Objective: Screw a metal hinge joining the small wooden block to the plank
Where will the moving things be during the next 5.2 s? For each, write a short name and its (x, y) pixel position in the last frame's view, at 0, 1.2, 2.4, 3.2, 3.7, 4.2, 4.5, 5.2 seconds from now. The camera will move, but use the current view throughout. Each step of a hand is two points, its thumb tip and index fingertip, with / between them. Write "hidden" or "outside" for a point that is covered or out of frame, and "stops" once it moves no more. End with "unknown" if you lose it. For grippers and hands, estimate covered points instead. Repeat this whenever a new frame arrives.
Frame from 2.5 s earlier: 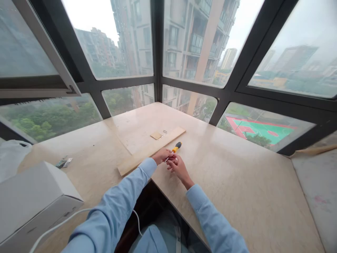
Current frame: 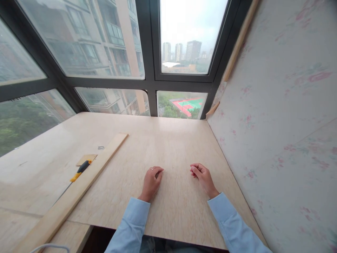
long wooden plank: (83, 184) (83, 184) (88, 180) (87, 181) (86, 181) (92, 171) (122, 168) (194, 169)
left hand: (160, 172)/(163, 172) (148, 176)/(152, 174) (84, 200)/(72, 184) (83, 205)/(70, 185) (82, 203)/(69, 186) (93, 194)/(74, 180) (126, 184)/(109, 172) (202, 193)/(183, 173)
right hand: (192, 166)/(191, 167) (189, 172)/(189, 170) (188, 177)/(188, 172) (188, 177)/(189, 172) (187, 177)/(188, 173) (187, 177)/(188, 173) (187, 176)/(187, 173) (198, 162)/(197, 164)

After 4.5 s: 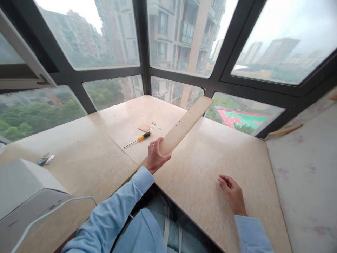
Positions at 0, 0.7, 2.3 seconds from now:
long wooden plank: (171, 141) (233, 175) (255, 212)
left hand: (169, 153)/(163, 138) (233, 200)/(219, 172) (250, 226)/(242, 203)
right hand: (219, 178)/(219, 177) (242, 170)/(237, 173) (253, 194)/(253, 195)

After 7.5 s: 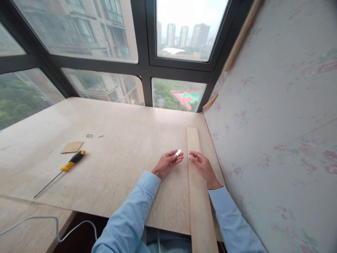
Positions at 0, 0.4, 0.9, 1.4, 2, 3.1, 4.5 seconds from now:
small metal hinge: (179, 153) (182, 155) (181, 156) (181, 157) (182, 158) (179, 156) (184, 157)
left hand: (178, 155)/(180, 152) (181, 157)/(183, 157) (181, 158)/(183, 160) (182, 159)/(184, 162) (184, 159)/(185, 164) (181, 156)/(179, 159) (184, 158)/(181, 155)
right hand: (191, 159)/(191, 154) (183, 154)/(180, 151) (183, 157)/(179, 154) (183, 158)/(181, 152) (183, 159)/(181, 153) (183, 158)/(183, 156) (186, 158)/(187, 153)

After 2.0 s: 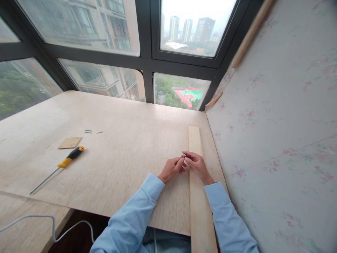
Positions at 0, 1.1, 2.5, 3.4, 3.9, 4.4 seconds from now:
small metal hinge: (183, 157) (181, 156) (185, 157) (190, 156) stops
left hand: (186, 159)/(186, 164) (182, 156)/(180, 159) (186, 157)/(182, 154) (188, 156)/(186, 155) stops
right hand: (185, 158)/(182, 152) (184, 157)/(184, 155) (188, 157)/(188, 152) stops

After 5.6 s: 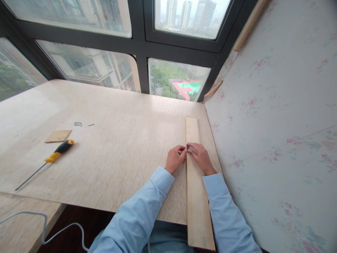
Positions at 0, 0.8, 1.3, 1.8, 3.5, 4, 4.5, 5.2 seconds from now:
small dark screw: (91, 124) (91, 124) (91, 124) (91, 124) hidden (93, 133) hidden hidden
left hand: (186, 150)/(187, 151) (186, 151)/(187, 151) (185, 151)/(186, 151) (170, 157)/(172, 155) unknown
right hand: (188, 149)/(186, 144) (188, 149)/(187, 144) (190, 148)/(188, 143) (193, 146)/(193, 142) (93, 131)/(86, 129) (95, 132)/(95, 134) (103, 131)/(105, 134) (164, 134)/(163, 133)

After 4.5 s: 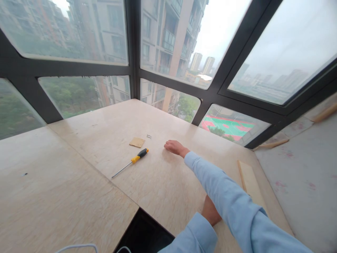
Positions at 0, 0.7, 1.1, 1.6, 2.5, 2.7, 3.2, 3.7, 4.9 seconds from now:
small dark screw: hidden hidden (264, 192) (264, 197) (267, 198) (266, 198) (261, 195) (258, 193) (256, 193)
left hand: (233, 202)/(231, 199) (228, 201)/(228, 204) (232, 204)/(229, 204) (262, 214)/(251, 206) (256, 206)/(252, 205) (258, 203)/(251, 200) (255, 199)/(249, 199) (253, 197)/(248, 200) (253, 196)/(248, 200)
right hand: (167, 148)/(167, 151) (235, 173)/(231, 172) (268, 191)/(264, 188) (268, 194)/(263, 191) (272, 196)/(268, 194) (272, 196)/(267, 194) (266, 195)/(262, 192) (262, 193)/(257, 189) (261, 195)/(254, 191)

